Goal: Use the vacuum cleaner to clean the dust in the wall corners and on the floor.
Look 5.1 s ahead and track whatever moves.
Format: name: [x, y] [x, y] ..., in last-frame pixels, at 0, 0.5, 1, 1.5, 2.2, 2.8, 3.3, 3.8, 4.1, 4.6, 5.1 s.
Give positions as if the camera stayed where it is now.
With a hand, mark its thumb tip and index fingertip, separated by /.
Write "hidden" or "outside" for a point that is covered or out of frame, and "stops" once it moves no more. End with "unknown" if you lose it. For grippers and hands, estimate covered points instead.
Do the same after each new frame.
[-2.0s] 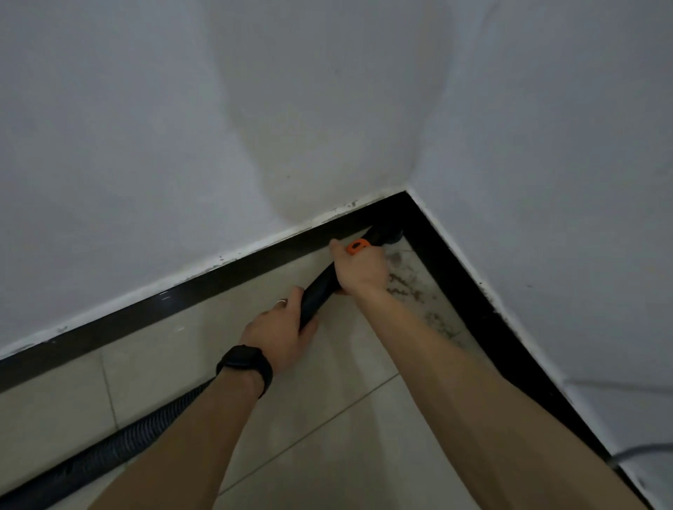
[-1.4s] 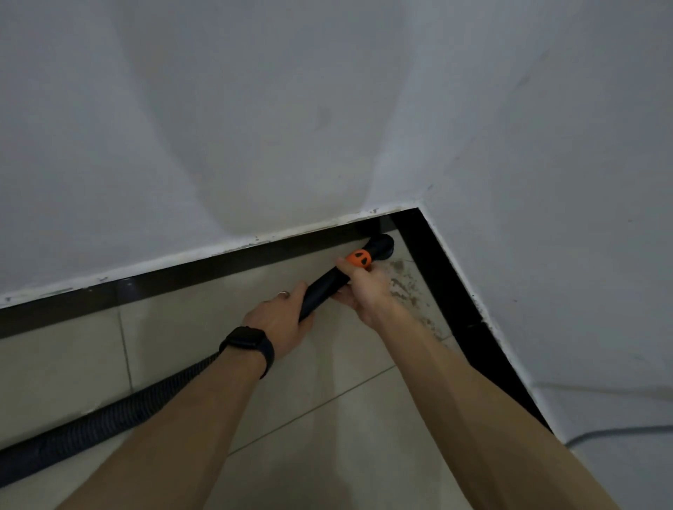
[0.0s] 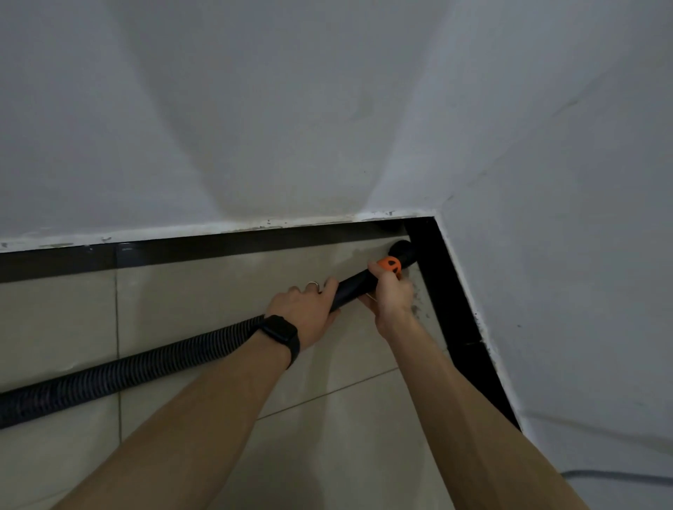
black vacuum hose with orange clip and brush nozzle: [351, 288] [352, 284] [281, 298] [314, 302] [348, 289] [309, 296] [248, 338] [288, 328] [312, 322] [347, 317] [346, 298]
left hand: [339, 306]/[328, 284] [334, 300]/[327, 278] [265, 318]/[258, 293] [295, 314]/[295, 288] [307, 321]/[317, 290] [291, 312]/[290, 287] [223, 357]/[222, 325] [261, 340]/[267, 309] [286, 331]/[290, 303] [331, 329]/[325, 305] [343, 314]/[328, 299]
right hand: [368, 267]/[379, 266] [372, 265]/[379, 262] [304, 274]/[314, 279] [340, 280]/[344, 283] [369, 267]/[372, 269] [333, 267]/[339, 272] [290, 314]/[288, 321] [328, 304]/[319, 315] [348, 297]/[337, 309] [375, 289]/[367, 299] [376, 256]/[377, 275]

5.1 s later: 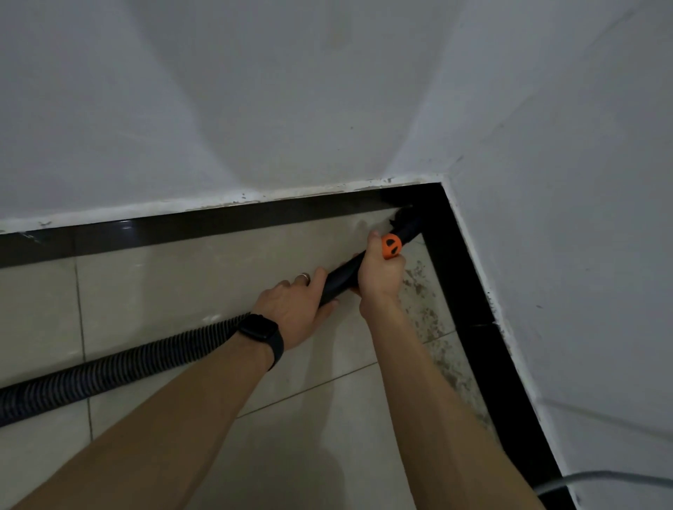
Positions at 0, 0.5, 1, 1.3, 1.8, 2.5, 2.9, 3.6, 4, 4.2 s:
black vacuum hose with orange clip and brush nozzle: [340, 280] [313, 301] [258, 339] [283, 338] [322, 333] [339, 311] [300, 306] [269, 396] [313, 444] [321, 436]
left hand: [336, 298]/[319, 281] [305, 320]/[293, 299] [241, 360]/[241, 323] [263, 356]/[262, 323] [303, 350]/[298, 321] [327, 329]/[316, 306] [294, 327]/[281, 304] [246, 416]/[247, 377] [287, 459]/[296, 417] [297, 451]/[301, 411]
right hand: [373, 231]/[376, 252] [357, 260]/[343, 270] [320, 304]/[310, 313] [339, 304]/[325, 311] [371, 301]/[357, 308] [382, 275]/[370, 284] [342, 258]/[334, 271] [337, 373]/[321, 377] [377, 436]/[359, 434] [385, 428]/[369, 429]

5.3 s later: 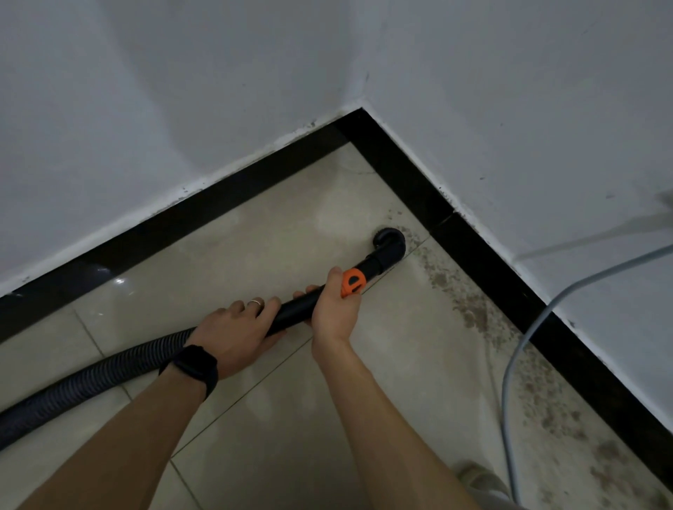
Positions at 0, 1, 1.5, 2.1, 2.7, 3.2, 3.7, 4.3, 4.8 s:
black vacuum hose with orange clip and brush nozzle: [296, 311] [322, 272] [294, 241] [275, 314] [322, 308] [319, 292] [333, 281] [287, 308] [316, 294]
left hand: [280, 334]/[270, 309] [308, 298]/[296, 275] [296, 256]/[275, 246] [272, 331]/[256, 310] [312, 324]/[299, 299] [329, 306]/[309, 302] [344, 293]/[321, 294] [292, 325]/[271, 316] [324, 308]/[302, 306]
right hand: [332, 270]/[327, 279] [350, 233]/[344, 244] [309, 183]/[315, 204] [318, 269]/[311, 282] [357, 269]/[349, 280] [354, 242]/[362, 264] [357, 237]/[373, 253] [324, 270]/[338, 282] [350, 254]/[367, 269]

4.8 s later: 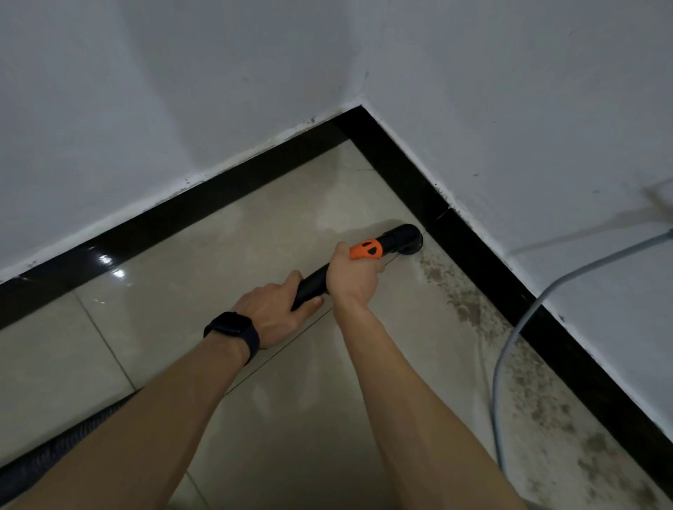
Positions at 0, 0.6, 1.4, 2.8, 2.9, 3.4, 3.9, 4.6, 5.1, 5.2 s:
black vacuum hose with orange clip and brush nozzle: [312, 285] [328, 279] [305, 294] [345, 293] [342, 292] [326, 283] [312, 334] [338, 313] [357, 308] [356, 307]
left hand: [320, 298]/[299, 296] [335, 292]/[314, 288] [311, 308]/[288, 302] [337, 316]/[318, 296] [340, 307]/[318, 289] [333, 295]/[310, 288] [312, 355]/[294, 328] [333, 333]/[311, 315] [352, 323]/[329, 307] [349, 323]/[326, 307]
right hand: [347, 247]/[363, 262] [358, 244]/[373, 254] [340, 256]/[355, 267] [367, 261]/[373, 268] [366, 259]/[372, 266] [357, 244]/[368, 257] [349, 307]/[359, 312] [366, 286]/[371, 288] [380, 284]/[386, 283] [379, 282]/[385, 281]

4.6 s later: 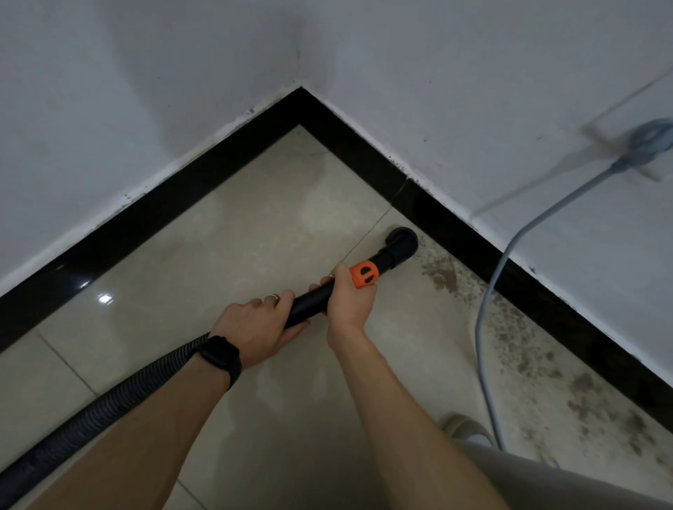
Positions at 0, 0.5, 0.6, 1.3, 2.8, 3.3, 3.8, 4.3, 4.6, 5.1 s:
black vacuum hose with orange clip and brush nozzle: [309, 304] [327, 295] [327, 294] [303, 289] [294, 320] [312, 322] [326, 310] [337, 300] [311, 284] [305, 330]
left hand: [306, 325]/[282, 311] [323, 312]/[299, 300] [321, 312]/[297, 300] [309, 301]/[286, 291] [282, 347]/[276, 312] [312, 341]/[294, 311] [325, 329]/[307, 298] [333, 320]/[310, 302] [315, 298]/[292, 285] [303, 352]/[280, 332]
right hand: [333, 272]/[341, 273] [348, 268]/[354, 265] [347, 266]/[353, 264] [328, 251]/[336, 257] [326, 288]/[334, 292] [337, 292]/[342, 292] [351, 282]/[356, 282] [361, 270]/[365, 271] [337, 249]/[343, 252] [342, 300]/[349, 306]

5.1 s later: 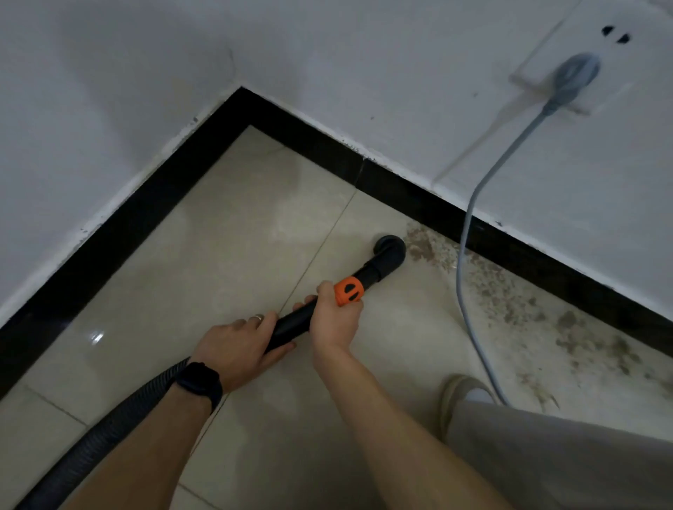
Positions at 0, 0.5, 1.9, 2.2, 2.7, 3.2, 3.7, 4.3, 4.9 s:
black vacuum hose with orange clip and brush nozzle: [291, 325] [304, 322] [287, 308] [302, 338] [323, 331] [332, 318] [341, 299] [312, 301] [329, 332]
left hand: [292, 346]/[268, 332] [302, 344]/[279, 325] [291, 322]/[267, 309] [296, 357]/[272, 341] [317, 348]/[293, 334] [328, 335]/[304, 321] [339, 316]/[315, 304] [319, 316]/[295, 299] [323, 347]/[300, 332]
right hand: [322, 289]/[331, 293] [329, 289]/[338, 287] [316, 268]/[326, 273] [330, 306]/[342, 307] [350, 298]/[357, 298] [358, 285]/[362, 284] [364, 267]/[370, 266] [340, 263]/[348, 266] [358, 301]/[366, 301]

